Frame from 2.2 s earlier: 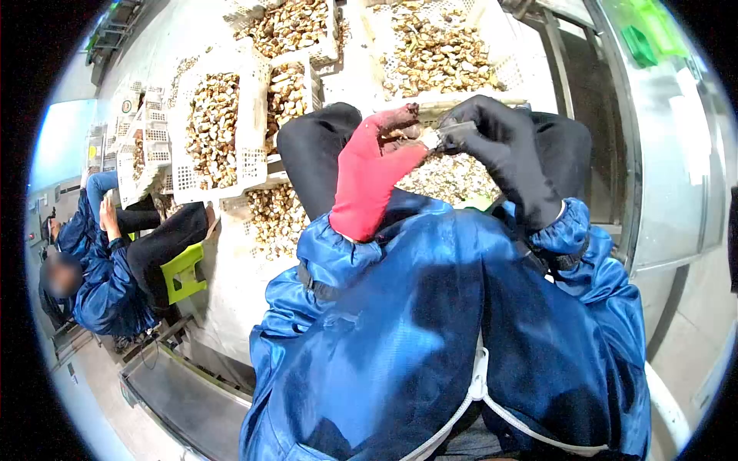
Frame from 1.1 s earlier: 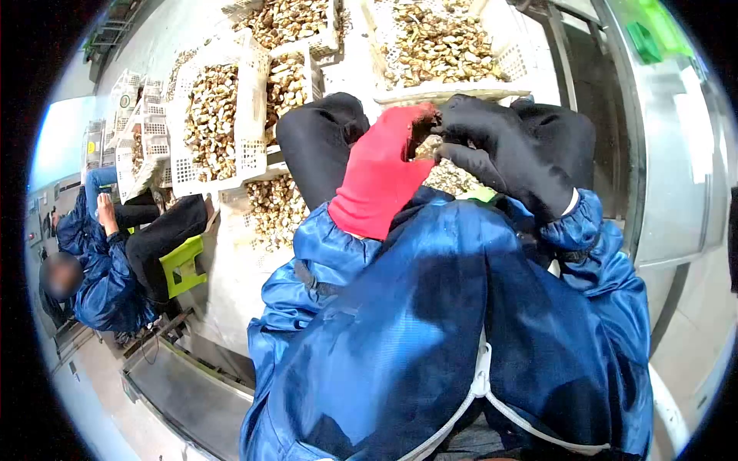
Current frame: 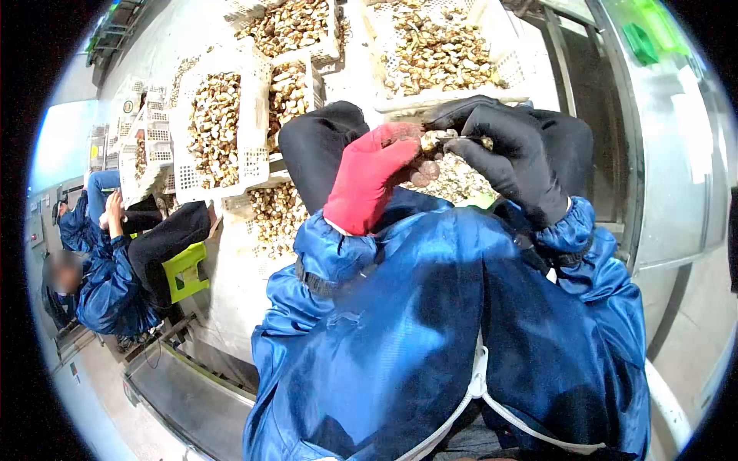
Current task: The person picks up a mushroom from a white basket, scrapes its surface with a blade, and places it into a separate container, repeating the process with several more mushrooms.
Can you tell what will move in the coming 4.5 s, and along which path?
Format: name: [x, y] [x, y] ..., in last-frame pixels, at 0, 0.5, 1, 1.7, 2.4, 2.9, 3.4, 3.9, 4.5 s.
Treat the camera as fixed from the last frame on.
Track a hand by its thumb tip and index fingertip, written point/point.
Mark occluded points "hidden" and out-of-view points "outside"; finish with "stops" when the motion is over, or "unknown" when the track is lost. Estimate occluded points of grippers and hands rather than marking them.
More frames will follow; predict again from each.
small pale mushroom: [430, 142] [434, 142] [429, 145] [412, 148] [380, 138] hidden hidden hidden hidden
handful of mushrooms: hidden hidden hidden hidden hidden hidden hidden [471, 79] [505, 49]
left hand: [411, 142]/[421, 133] [424, 153]/[418, 134] [430, 154]/[413, 107] [397, 150]/[411, 131] [378, 138]/[385, 127] [220, 4]/outside [458, 49]/[460, 51] [489, 74]/[457, 70] [504, 36]/[511, 46]
right hand: [455, 146]/[465, 146] [454, 135]/[451, 131] [444, 144]/[446, 136] [495, 150]/[490, 138] [492, 153]/[486, 142] [526, 141]/[522, 130] [563, 107]/[564, 105] [571, 107]/[570, 100] [564, 93]/[566, 89]

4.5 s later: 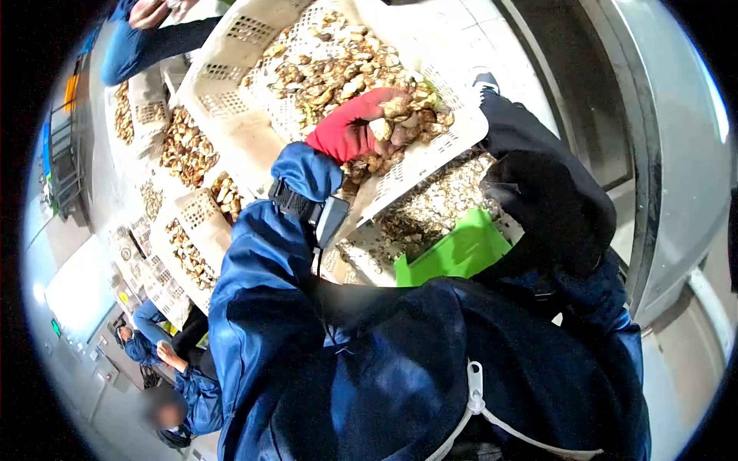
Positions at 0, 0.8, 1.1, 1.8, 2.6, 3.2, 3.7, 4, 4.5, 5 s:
small metal blade: hidden [370, 372] [344, 388] [346, 389] [344, 401] [352, 409] [363, 385] [363, 396] [350, 416] [350, 406]
handful of mushrooms: [394, 120] [351, 345] [335, 368] [345, 373] [345, 372] [349, 380] [336, 374] [330, 382] [345, 384] [333, 378]
small brown and white mushroom: hidden [355, 336] [332, 355] [356, 366] [345, 359] [357, 371] [353, 371] [356, 381] [350, 375] [348, 375]
left hand: [380, 106]/[405, 94] [357, 353]/[358, 321] [326, 367]/[332, 342] [355, 377]/[354, 357] [331, 369]/[337, 342] [345, 380]/[345, 353] [356, 377]/[341, 364] [349, 390]/[340, 366] [344, 386]/[348, 361] [355, 378]/[338, 372]
right hand: [502, 196]/[507, 174] [369, 377]/[375, 369] [353, 394]/[350, 386] [350, 397]/[353, 385] [348, 407]/[356, 400] [353, 415]/[353, 404] [361, 392]/[365, 379] [360, 401]/[351, 387] [350, 420]/[346, 411] [354, 412]/[355, 403]

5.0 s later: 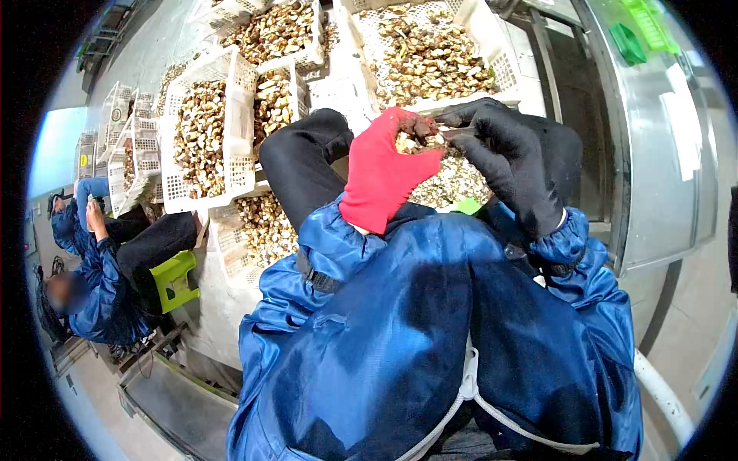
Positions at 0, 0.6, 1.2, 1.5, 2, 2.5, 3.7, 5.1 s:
small metal blade: [458, 133] [476, 114] [472, 125] [470, 130] [466, 139] [470, 124] [464, 126] [455, 126]
handful of mushrooms: [407, 144] [397, 145] [341, 109] [307, 88] [401, 151] [417, 161] [405, 143] [402, 139]
small brown and white mushroom: [434, 141] [432, 143] [366, 75] hidden hidden hidden hidden hidden
small brown and white mushroom: hidden hidden hidden hidden [434, 144] [438, 122] [434, 138] [430, 129]
left hand: [439, 150]/[426, 129] [428, 155]/[420, 133] [346, 103]/[352, 77] [297, 54]/[317, 50] [421, 140]/[422, 120] [429, 127]/[428, 114] [440, 145]/[429, 113] [432, 135]/[423, 113]
right hand: [460, 142]/[464, 133] [478, 120]/[477, 116] [491, 151]/[496, 149] [494, 145]/[496, 146] [463, 145]/[456, 128] [463, 131]/[462, 123] [457, 131]/[454, 119] [456, 129]/[453, 119]

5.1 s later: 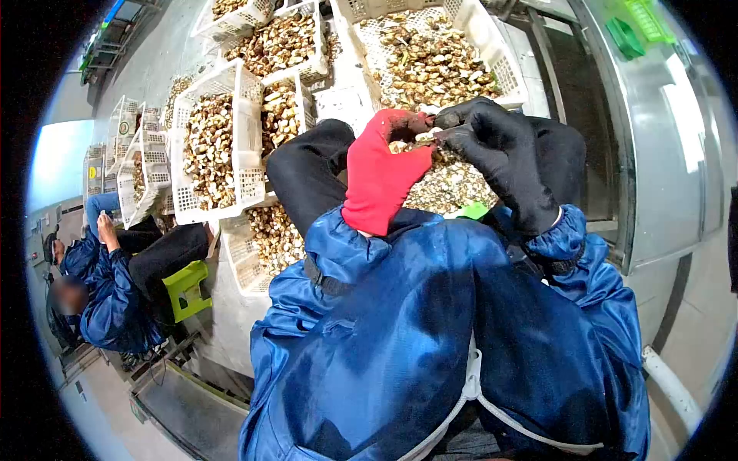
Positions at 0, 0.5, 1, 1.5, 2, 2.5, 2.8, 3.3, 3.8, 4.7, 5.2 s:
small metal blade: [450, 133] [446, 134] [461, 125] hidden hidden hidden [455, 139] [464, 135] [465, 131] [460, 135] [455, 138]
handful of mushrooms: [400, 148] [409, 170] [396, 149] [391, 177] [390, 155] [406, 175] [418, 178] [416, 145] [403, 142] stops
small brown and white mushroom: [427, 137] [429, 139] [434, 145] [416, 156] hidden hidden hidden hidden hidden hidden hidden
small brown and white mushroom: hidden hidden hidden hidden hidden [419, 141] [434, 133] [440, 130] [439, 132] [436, 138] [438, 138]
left hand: [429, 142]/[420, 121] [423, 138]/[424, 128] [425, 153]/[419, 134] [400, 147]/[403, 148] [373, 121]/[402, 125] [397, 129]/[431, 132] [414, 126]/[436, 131] [437, 142]/[436, 125] [438, 148]/[426, 120] [434, 146]/[426, 122] [428, 141]/[429, 129]
right hand: [451, 136]/[448, 126] [452, 138]/[452, 127] [459, 129]/[463, 129] [488, 162]/[489, 152] [478, 157]/[485, 152] [481, 148]/[478, 145] [457, 144]/[459, 133] [461, 144]/[465, 133] [466, 140]/[475, 141] [464, 143]/[461, 134] [459, 142]/[466, 141]

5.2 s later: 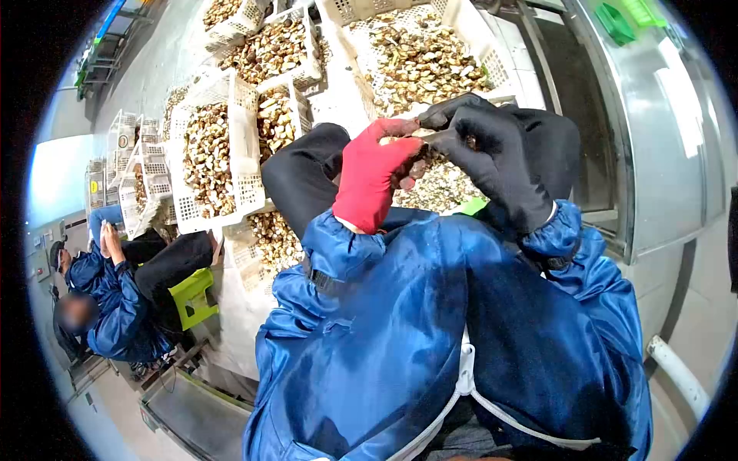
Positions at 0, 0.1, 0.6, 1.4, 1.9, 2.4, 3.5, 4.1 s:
small metal blade: [436, 136] [451, 121] [450, 130] [439, 138] [454, 128] [453, 145] hidden hidden
handful of mushrooms: [392, 143] [391, 145] [391, 147] [393, 146] [400, 156] [404, 172] [308, 182] [259, 192]
small brown and white mushroom: [422, 137] [425, 140] [418, 143] [419, 145] [430, 151] [432, 142] [311, 143] hidden
left hand: [412, 140]/[413, 129] [414, 144]/[414, 132] [421, 152]/[411, 126] [419, 146]/[411, 129] [423, 157]/[415, 119] [417, 139]/[423, 129] [295, 147]/[307, 141] [232, 174]/[254, 147]
right hand: [440, 140]/[448, 138] [448, 131]/[449, 129] [447, 138]/[440, 126] [443, 141]/[442, 137] [457, 126]/[457, 127] [453, 156]/[464, 157] [475, 144]/[475, 139] [449, 139]/[448, 135]

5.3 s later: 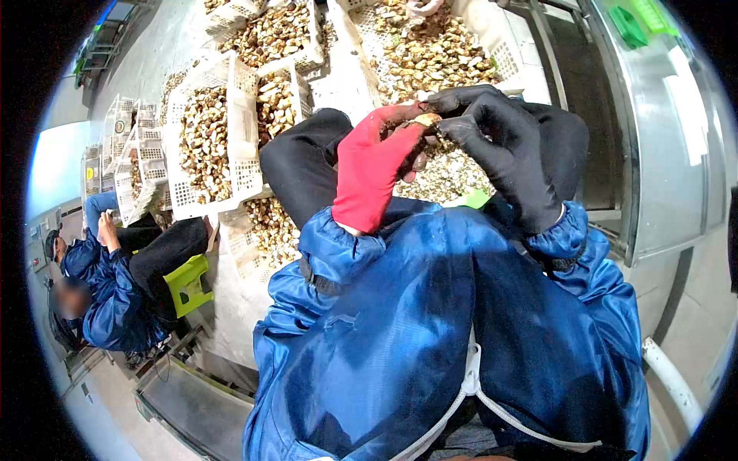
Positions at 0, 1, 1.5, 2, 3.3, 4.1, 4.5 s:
small metal blade: [454, 122] [457, 122] [458, 129] [470, 123] [457, 136] [466, 132] [458, 139]
small tan mushroom: [424, 120] [430, 134] [431, 139] [434, 142] [432, 143] [439, 142] [437, 137]
left hand: [415, 127]/[418, 111] [428, 148]/[422, 123] [436, 149]/[425, 117] [435, 156]/[429, 127] [435, 156]/[423, 127] [442, 156]/[432, 117] [436, 153]/[427, 127]
right hand: [456, 126]/[450, 113] [456, 129]/[454, 124] [451, 135]/[452, 127] [463, 133]/[457, 124] [453, 143]/[461, 139] [466, 139]/[462, 132] [462, 143]/[469, 144]

